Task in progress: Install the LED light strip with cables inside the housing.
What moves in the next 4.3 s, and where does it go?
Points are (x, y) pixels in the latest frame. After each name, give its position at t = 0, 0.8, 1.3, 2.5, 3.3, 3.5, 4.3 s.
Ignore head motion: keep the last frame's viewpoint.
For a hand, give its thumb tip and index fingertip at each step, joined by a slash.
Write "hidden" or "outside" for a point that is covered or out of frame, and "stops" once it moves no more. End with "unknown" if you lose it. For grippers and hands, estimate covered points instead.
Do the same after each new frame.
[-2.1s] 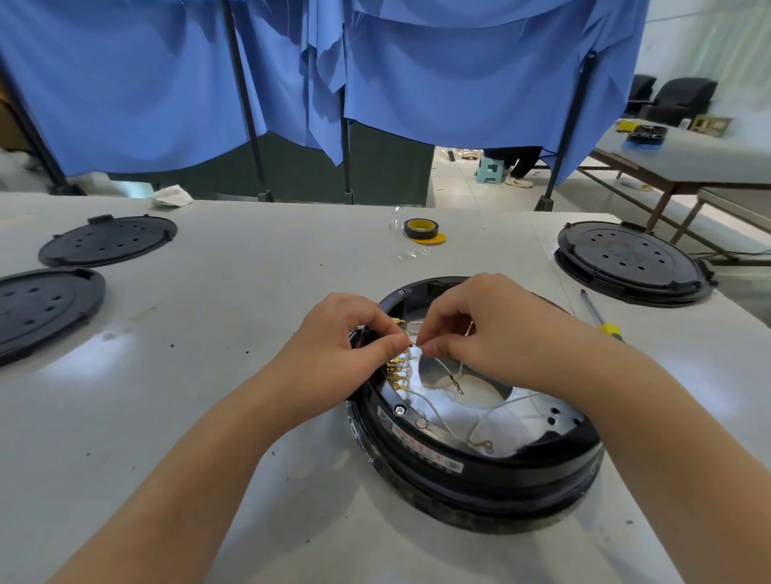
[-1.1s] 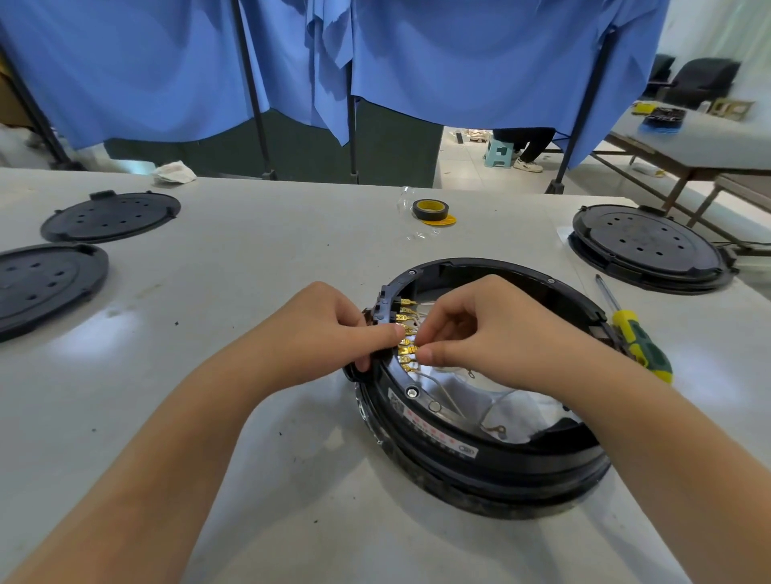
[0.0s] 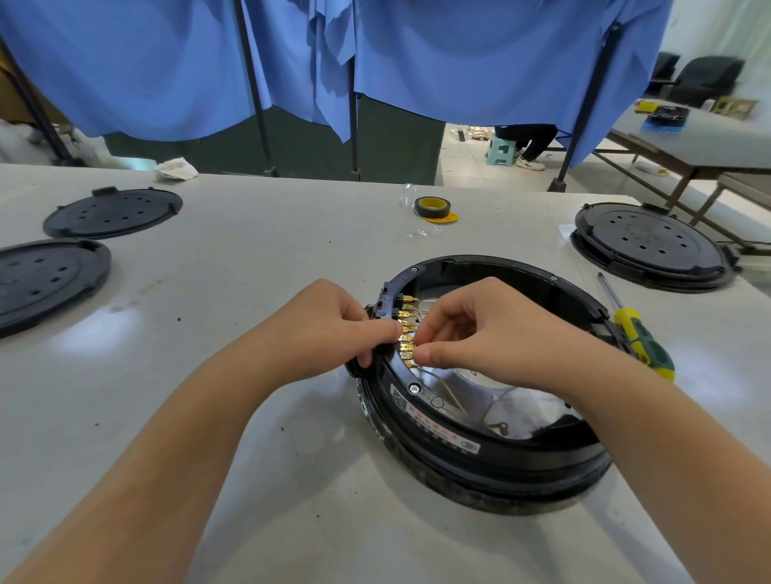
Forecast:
round black housing with metal plate: (484, 383) (493, 382) (464, 386) (435, 405) (440, 388) (445, 379) (451, 380)
white wire with brass terminals: (436, 358) (432, 358) (415, 351) stops
white wire with brass terminals: hidden hidden hidden hidden (493, 252) (517, 236) (495, 251)
left hand: (405, 324)/(369, 371) (404, 323)/(369, 366) (364, 332)/(328, 337) (365, 293)/(384, 274) (424, 269)/(431, 267) (436, 261)/(437, 255) (451, 230)/(462, 232)
right hand: (407, 357)/(412, 353) (400, 356)/(406, 351) (471, 285)/(467, 274) (515, 275)/(513, 270) (492, 255)/(494, 258) (501, 224)/(505, 229) (532, 275)/(523, 250)

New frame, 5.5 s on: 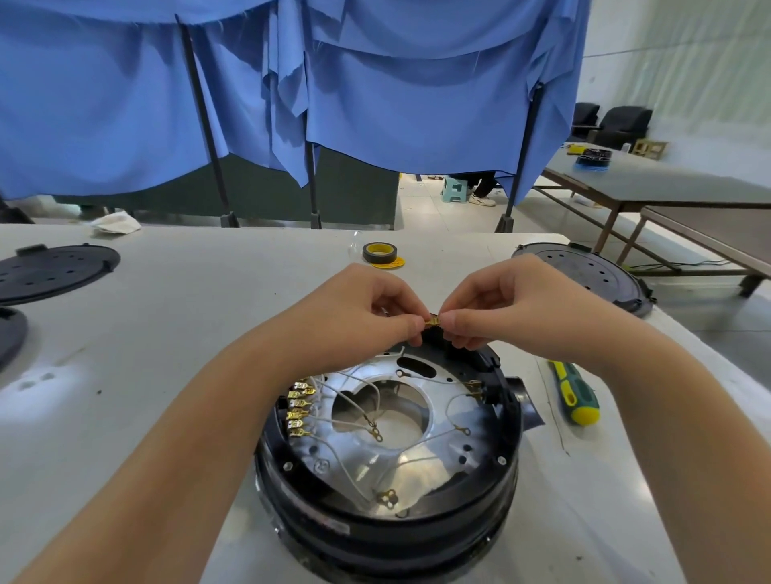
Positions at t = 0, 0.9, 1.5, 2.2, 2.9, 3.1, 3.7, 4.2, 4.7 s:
white wire with brass terminals: (418, 320) (451, 374) (448, 385) (444, 386) (435, 377) stops
left hand: (428, 318)/(438, 323) (461, 366)/(470, 369) (465, 374)/(476, 377) (463, 376)/(473, 380) (460, 377)/(465, 381) (459, 377)/(463, 380) (464, 375)/(468, 378) (468, 375)/(472, 379) (458, 369)/(464, 371)
right hand: (436, 319)/(436, 320) (497, 361)/(477, 327) (499, 360)/(475, 334) (499, 360)/(474, 334) (499, 360)/(474, 338) (499, 360)/(474, 338) (500, 359)/(472, 340) (498, 358)/(472, 338) (491, 359)/(472, 341)

